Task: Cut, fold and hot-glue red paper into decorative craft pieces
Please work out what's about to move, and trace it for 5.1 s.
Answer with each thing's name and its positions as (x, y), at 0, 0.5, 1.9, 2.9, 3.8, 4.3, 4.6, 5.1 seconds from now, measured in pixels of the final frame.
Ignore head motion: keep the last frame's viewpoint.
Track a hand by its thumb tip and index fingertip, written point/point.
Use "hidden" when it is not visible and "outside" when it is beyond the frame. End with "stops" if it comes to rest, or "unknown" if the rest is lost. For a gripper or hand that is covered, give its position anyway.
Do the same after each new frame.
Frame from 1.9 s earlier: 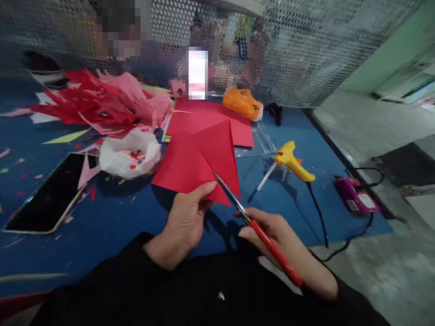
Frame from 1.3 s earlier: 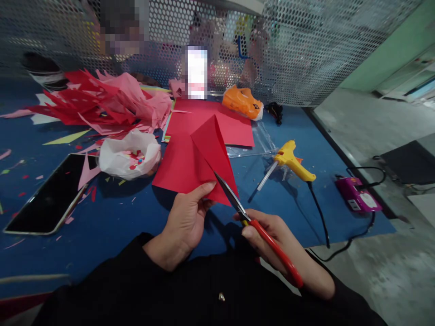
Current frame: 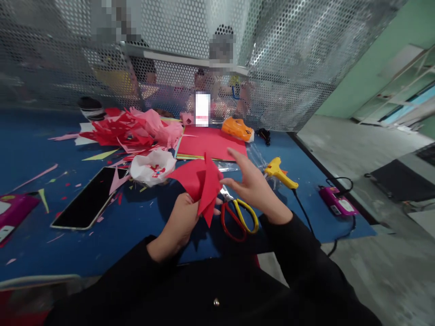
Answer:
scissors with red and yellow handles: (232, 207) (232, 207) (232, 207) (232, 207) (232, 203) (231, 208) (231, 208) (223, 203)
folded red paper triangle: (210, 185) (208, 188) (237, 163) (246, 153) (255, 149) (234, 162) (222, 165) (201, 159)
notched red paper sheet: (188, 177) (189, 178) (191, 177) (205, 143) (204, 148) stops
left hand: (220, 199)/(219, 198) (218, 195)/(216, 204) (206, 187)/(205, 195) (212, 148)/(207, 147) (242, 249)/(244, 203) (224, 166)/(221, 167) (214, 164)/(208, 173) (194, 156)/(191, 165)
right hand: (222, 180)/(224, 150) (212, 182)/(205, 161) (243, 159)/(251, 141) (260, 146)/(267, 139) (271, 144)/(276, 138) (246, 151)/(249, 146) (231, 159)/(233, 153) (227, 214)/(226, 200)

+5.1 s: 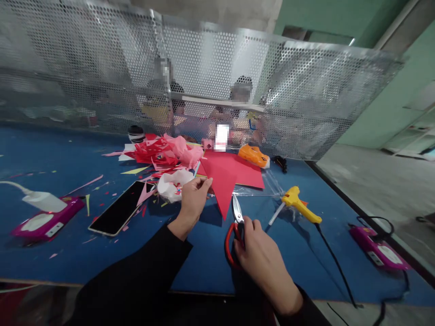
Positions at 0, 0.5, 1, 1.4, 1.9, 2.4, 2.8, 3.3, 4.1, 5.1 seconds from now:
scissors with red and yellow handles: (240, 227) (252, 226) (226, 177) (228, 177) stops
folded red paper triangle: (222, 180) (200, 174) (207, 176) (221, 186) (220, 199) (240, 198) (227, 192) (228, 221) (230, 228) (227, 231)
left hand: (215, 177)/(212, 185) (186, 165)/(187, 171) (197, 167)/(193, 173) (221, 180)/(210, 186) (218, 182)/(213, 185) (244, 213)/(238, 207) (226, 194)/(225, 193) (219, 227)/(224, 227) (218, 240)/(217, 246) (215, 237)/(208, 246)
right hand: (243, 241)/(242, 225) (256, 233)/(255, 215) (225, 171)/(229, 166) (230, 178)/(229, 176) (237, 191)/(238, 193) (249, 181)/(249, 184) (231, 201)/(239, 175) (237, 239)/(222, 224) (246, 244)/(241, 235) (247, 240)/(248, 227)

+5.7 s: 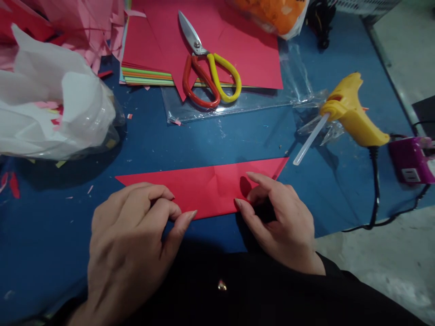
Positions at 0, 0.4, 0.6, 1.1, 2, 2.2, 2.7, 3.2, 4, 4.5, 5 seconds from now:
scissors with red and yellow handles: (206, 65) (206, 65) (206, 65) (206, 65) (206, 65) (206, 65) (206, 65) (206, 65) (195, 62) (226, 31) (302, 86)
folded red paper triangle: (207, 189) (206, 189) (207, 189) (210, 188) (210, 195) (212, 195) (211, 200) (173, 298) (133, 165) (128, 166) (181, 151)
left hand: (186, 206)/(174, 217) (186, 205)/(177, 219) (187, 205)/(176, 219) (203, 237)/(223, 211) (212, 250)/(226, 216) (202, 253)/(215, 218) (182, 263)/(189, 227) (125, 217)/(150, 182) (134, 153)/(140, 140) (140, 168)/(146, 150) (199, 133)/(189, 128)
right hand: (242, 197)/(246, 176) (240, 197)/(245, 176) (239, 197)/(243, 177) (241, 195)/(242, 177) (216, 260)/(216, 209) (227, 256)/(227, 207) (245, 226)/(231, 203) (232, 296)/(198, 272) (204, 90)/(208, 74) (188, 12)/(202, 21) (246, 138)/(254, 104)

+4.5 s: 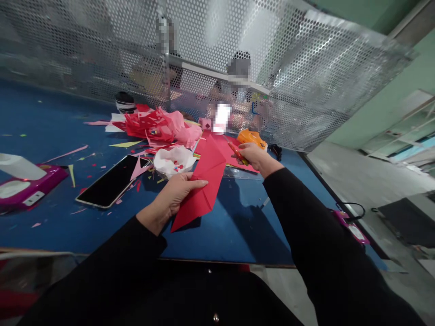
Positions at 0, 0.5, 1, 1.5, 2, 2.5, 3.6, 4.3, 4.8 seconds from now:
scissors with red and yellow handles: (238, 152) (255, 171) (249, 176) (258, 185) (251, 196) (250, 196) (252, 201) stops
folded red paper triangle: (203, 183) (222, 181) (223, 185) (208, 168) (208, 170) (209, 175) stops
left hand: (210, 183)/(208, 180) (229, 176)/(225, 175) (232, 185)/(227, 184) (215, 167)/(209, 166) (215, 169)/(211, 166) (215, 174)/(212, 169) (216, 174)/(215, 171) (214, 174)/(215, 172) (218, 176)/(216, 168)
right hand: (228, 148)/(230, 148) (241, 178)/(245, 173) (235, 184)/(240, 176) (260, 193)/(247, 182) (256, 205)/(237, 195) (256, 204)/(236, 197) (249, 215)/(235, 197) (250, 212)/(234, 201) (249, 211)/(235, 202)

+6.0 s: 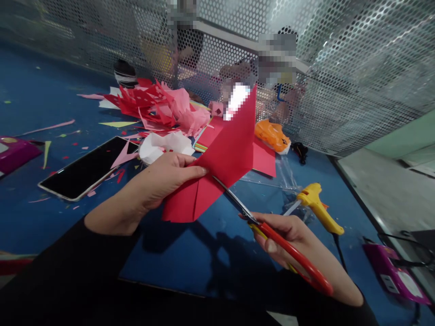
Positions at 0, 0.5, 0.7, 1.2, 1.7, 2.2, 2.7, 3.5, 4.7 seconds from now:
scissors with red and yellow handles: (262, 226) (261, 227) (261, 226) (260, 227) (260, 227) (260, 227) (259, 227) (259, 228) (250, 183)
folded red paper triangle: (213, 171) (213, 173) (212, 170) (213, 171) (212, 171) (212, 170) (212, 170) (213, 172) (208, 181)
left hand: (214, 172)/(213, 172) (215, 176)/(214, 174) (216, 172)/(214, 170) (211, 172)/(212, 173) (212, 171)/(213, 170) (211, 170)/(212, 170) (213, 173)/(213, 171) (213, 173)/(213, 174) (210, 181)/(203, 185)
right hand: (262, 243)/(236, 217) (259, 244)/(235, 219) (260, 242)/(235, 217) (257, 244)/(234, 222) (257, 241)/(235, 219) (267, 258)/(236, 217) (256, 243)/(234, 219) (253, 241)/(234, 223) (246, 190)/(245, 182)

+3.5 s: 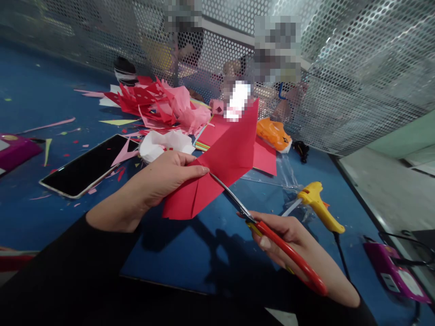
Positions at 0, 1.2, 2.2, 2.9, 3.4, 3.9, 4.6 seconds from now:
scissors with red and yellow handles: (259, 225) (251, 181) (254, 175) stops
folded red paper triangle: (213, 170) (208, 178) (203, 215) (209, 223) (215, 220) (215, 217) (215, 216)
left hand: (213, 171)/(213, 172) (210, 179)/(203, 183) (220, 205)/(215, 198) (205, 216)/(195, 216) (205, 223)/(210, 218) (202, 224)/(209, 218) (207, 222)/(208, 222)
right hand: (253, 239)/(234, 220) (247, 189)/(246, 181) (233, 213)/(229, 197) (228, 233)/(223, 225) (224, 236)/(221, 230) (222, 236)/(216, 232) (225, 222)/(222, 223)

